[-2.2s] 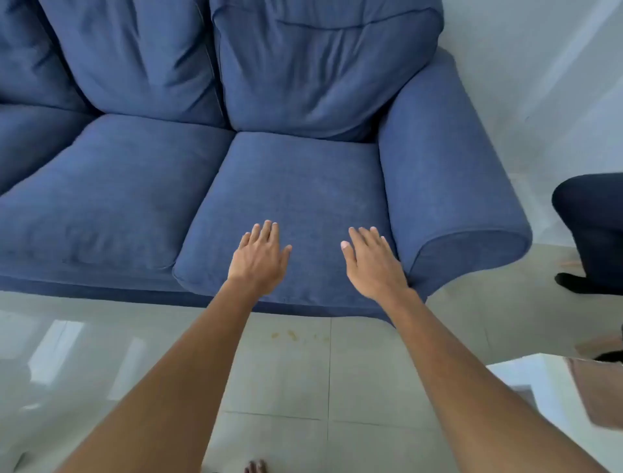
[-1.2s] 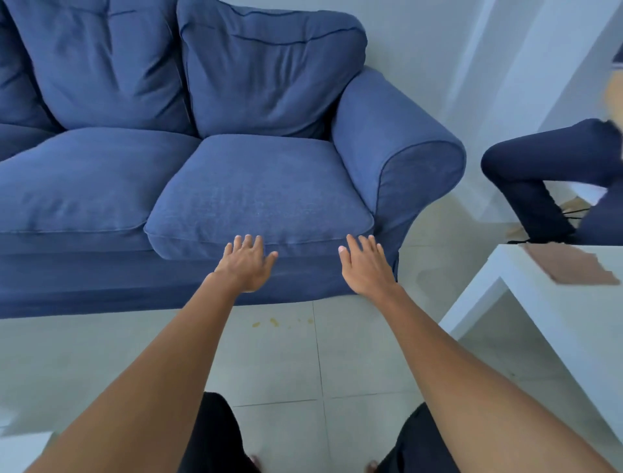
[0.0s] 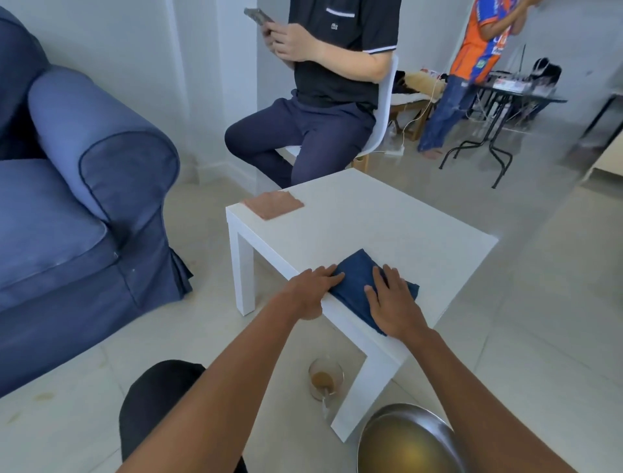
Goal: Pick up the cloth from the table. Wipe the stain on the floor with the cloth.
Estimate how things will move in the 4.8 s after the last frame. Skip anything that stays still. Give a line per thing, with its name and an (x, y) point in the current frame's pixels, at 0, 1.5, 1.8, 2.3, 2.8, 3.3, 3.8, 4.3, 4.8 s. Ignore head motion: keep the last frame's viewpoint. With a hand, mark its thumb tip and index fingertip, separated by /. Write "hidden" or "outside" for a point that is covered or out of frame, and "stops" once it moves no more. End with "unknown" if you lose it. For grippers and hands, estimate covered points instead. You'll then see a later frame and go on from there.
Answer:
blue cloth: (370, 288) (92, 328) (77, 347) (83, 343) (96, 349) (111, 358) (114, 358) (101, 361) (96, 374)
left hand: (312, 296)/(342, 267) (36, 329)/(66, 307) (46, 363)/(67, 345) (55, 359)/(72, 345) (74, 372)/(87, 363) (92, 402)/(97, 383) (32, 432)/outside (19, 446)/outside (17, 447)/outside
right hand: (368, 287)/(378, 273) (114, 311)/(122, 314) (122, 334)/(108, 343) (118, 333)/(101, 338) (137, 346)/(108, 344) (149, 364)/(123, 352) (96, 375)/(99, 352) (86, 374)/(92, 351) (86, 389)/(87, 368)

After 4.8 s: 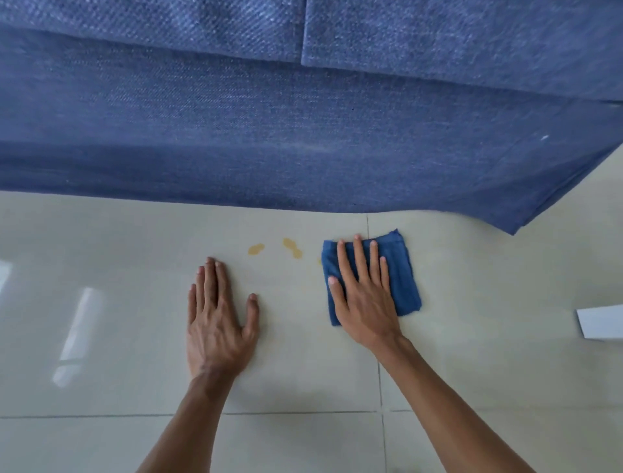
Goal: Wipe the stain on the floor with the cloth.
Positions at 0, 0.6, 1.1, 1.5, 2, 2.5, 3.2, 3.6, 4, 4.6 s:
blue cloth: (370, 279) (387, 276) (373, 260) (356, 273) (358, 267) (354, 254) (330, 268) (294, 266) (287, 266) (327, 297)
left hand: (251, 298)/(215, 266) (252, 298)/(216, 266) (252, 299)/(216, 265) (251, 298)/(215, 264) (249, 301)/(214, 265) (237, 299)/(216, 264) (218, 295)/(204, 258) (215, 294)/(202, 258) (206, 296)/(193, 260) (204, 298)/(197, 259)
right hand: (338, 279)/(347, 246) (362, 272)/(371, 244) (344, 252)/(360, 227) (327, 274)/(334, 241) (331, 270)/(333, 238) (325, 248)/(337, 221) (306, 273)/(305, 241) (267, 275)/(265, 243) (257, 272)/(260, 239) (296, 304)/(301, 268)

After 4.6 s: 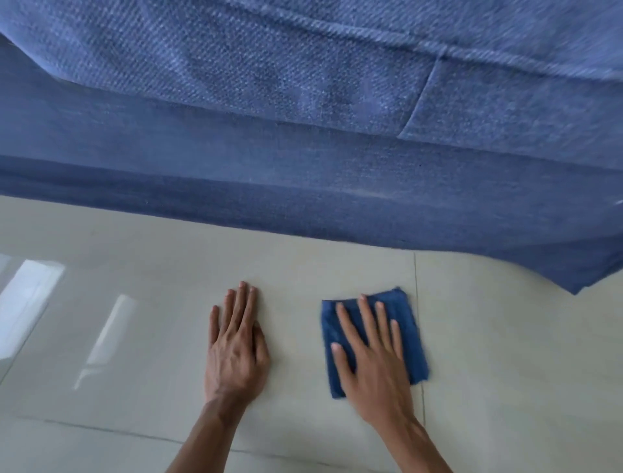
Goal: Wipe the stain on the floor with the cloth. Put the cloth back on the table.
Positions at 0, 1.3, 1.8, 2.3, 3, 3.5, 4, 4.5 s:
blue cloth: (373, 342) (342, 318) (353, 335) (344, 329) (367, 311) (369, 311) (371, 301) (375, 300)
left hand: (252, 329)/(250, 289) (252, 328)/(250, 289) (251, 327)/(249, 287) (249, 328)/(249, 289) (252, 328)/(251, 289) (339, 363)/(343, 335) (336, 318)/(339, 303) (348, 336)/(351, 310)
right hand: (341, 346)/(347, 309) (305, 321)/(317, 286) (320, 346)/(327, 307) (313, 339)/(320, 301) (329, 309)/(347, 277) (387, 348)/(382, 310) (415, 361)/(394, 330) (413, 338)/(395, 327)

